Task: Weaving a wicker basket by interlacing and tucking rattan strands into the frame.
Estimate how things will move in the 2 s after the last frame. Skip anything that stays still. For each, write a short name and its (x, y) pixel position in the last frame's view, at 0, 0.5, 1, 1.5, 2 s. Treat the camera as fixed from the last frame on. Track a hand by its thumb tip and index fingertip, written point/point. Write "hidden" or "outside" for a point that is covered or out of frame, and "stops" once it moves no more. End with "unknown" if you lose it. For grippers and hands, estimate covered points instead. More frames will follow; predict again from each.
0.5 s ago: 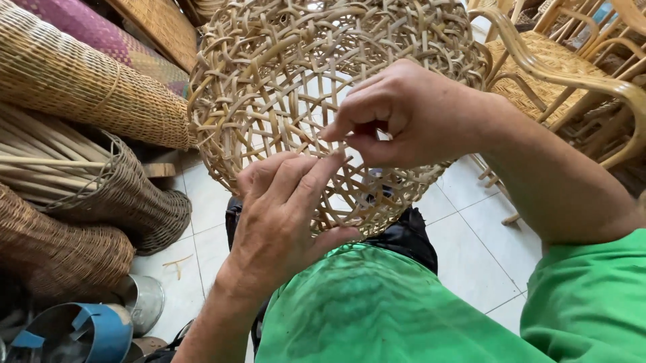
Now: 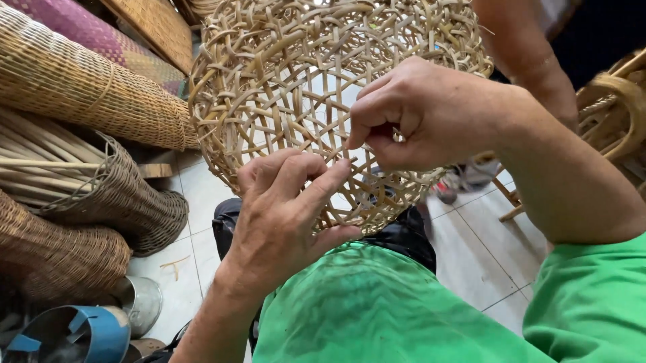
open-weave wicker basket: (331, 103) (328, 102) (325, 101) (310, 111) (307, 114)
thin rattan strand: (345, 153) (343, 155) (337, 154) (324, 138) (310, 161)
left hand: (367, 235)/(345, 163) (364, 235)/(342, 163) (370, 231)/(343, 161) (319, 157)/(317, 135) (282, 172)/(298, 156)
right hand: (376, 139)/(356, 154) (366, 139)/(350, 150) (339, 153)/(335, 151) (339, 146)/(329, 138) (346, 160)/(319, 162)

